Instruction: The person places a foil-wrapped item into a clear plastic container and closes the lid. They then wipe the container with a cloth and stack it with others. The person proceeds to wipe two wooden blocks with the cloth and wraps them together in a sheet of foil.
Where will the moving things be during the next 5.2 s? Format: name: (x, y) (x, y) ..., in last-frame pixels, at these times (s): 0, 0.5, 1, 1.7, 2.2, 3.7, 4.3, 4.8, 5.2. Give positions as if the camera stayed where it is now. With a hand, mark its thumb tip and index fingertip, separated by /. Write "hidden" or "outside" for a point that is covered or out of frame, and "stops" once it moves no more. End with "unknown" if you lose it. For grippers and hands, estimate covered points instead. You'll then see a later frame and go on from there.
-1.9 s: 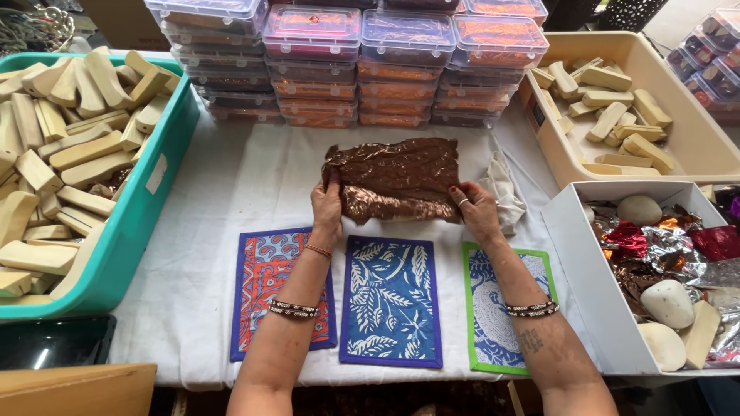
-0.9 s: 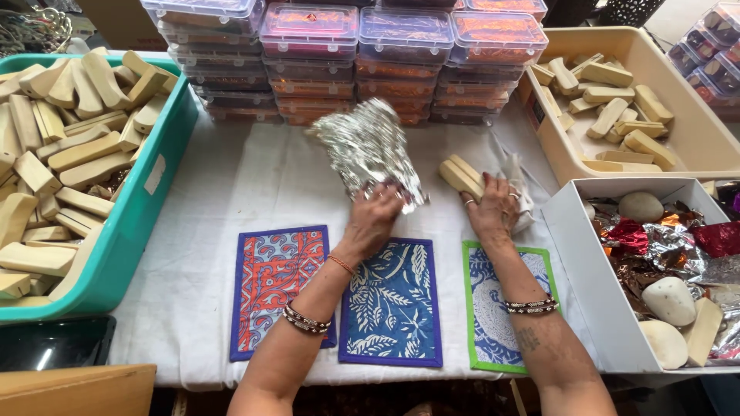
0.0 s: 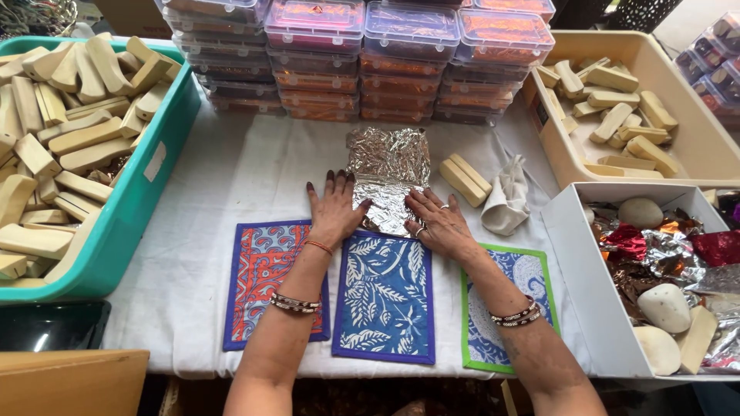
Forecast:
left hand: (369, 202)/(350, 174) (418, 215)/(429, 189) (427, 176)/(421, 153) (350, 155)/(332, 137) (418, 206)/(409, 180) (432, 164)/(430, 143) (388, 154)/(377, 132) (383, 166)/(377, 141) (440, 213)/(434, 187)

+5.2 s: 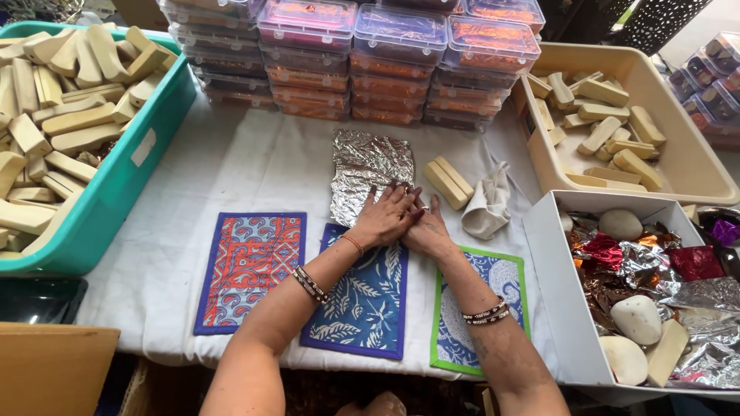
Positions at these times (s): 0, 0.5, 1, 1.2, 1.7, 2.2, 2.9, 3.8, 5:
left hand: (420, 215)/(418, 189) (400, 191)/(400, 173) (386, 167)/(376, 142) (384, 164)/(373, 143) (416, 177)/(417, 157) (383, 158)/(373, 136) (402, 212)/(400, 186) (366, 165)/(357, 139) (412, 221)/(416, 193)

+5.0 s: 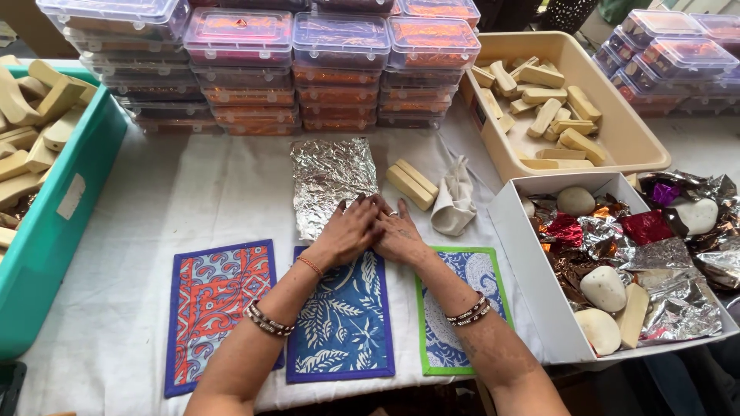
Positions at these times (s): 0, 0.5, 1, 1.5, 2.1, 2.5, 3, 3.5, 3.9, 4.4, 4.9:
pair of wooden blocks: (413, 185) (413, 185) (411, 182) (368, 187) (376, 197) (387, 177) (355, 211) (359, 217) (357, 205) (372, 189) (345, 215)
left hand: (378, 229)/(377, 200) (353, 215)/(347, 188) (356, 216)/(349, 187) (351, 213)/(346, 191) (342, 198)/(338, 190) (349, 205)/(345, 188) (321, 177)/(333, 167) (360, 203)/(359, 188) (336, 197)/(330, 192) (347, 198)/(339, 200) (311, 178)/(327, 173)
right hand: (364, 232)/(360, 204) (360, 230)/(359, 202) (411, 194)/(427, 164) (376, 204)/(388, 171) (380, 214)/(389, 181) (389, 198)/(406, 168) (372, 228)/(363, 192) (376, 229)/(362, 200) (373, 225)/(366, 189) (378, 208)/(385, 175) (362, 230)/(351, 197)

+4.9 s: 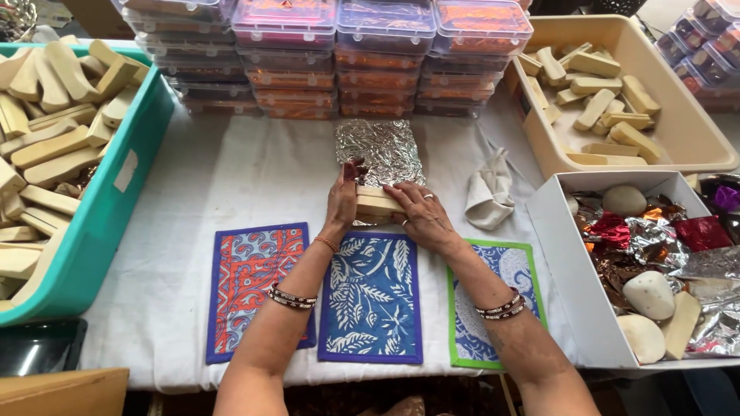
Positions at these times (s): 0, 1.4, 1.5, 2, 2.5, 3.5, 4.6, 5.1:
pair of wooden blocks: (379, 202) (392, 197) (391, 197) (393, 195) (388, 192) hidden hidden hidden
left hand: (347, 164)/(362, 160) (394, 223)/(389, 199) (397, 233)/(404, 202) (386, 210)/(391, 195) (386, 200)/(379, 184) (387, 205)/(387, 190) (373, 185)/(374, 176) (376, 184)/(373, 182)
right hand: (394, 218)/(386, 185) (414, 183)/(403, 171) (405, 187)/(401, 175) (397, 196)/(396, 182) (402, 198)/(394, 180) (405, 183)/(405, 181) (408, 183)/(399, 172) (414, 182)/(412, 177)

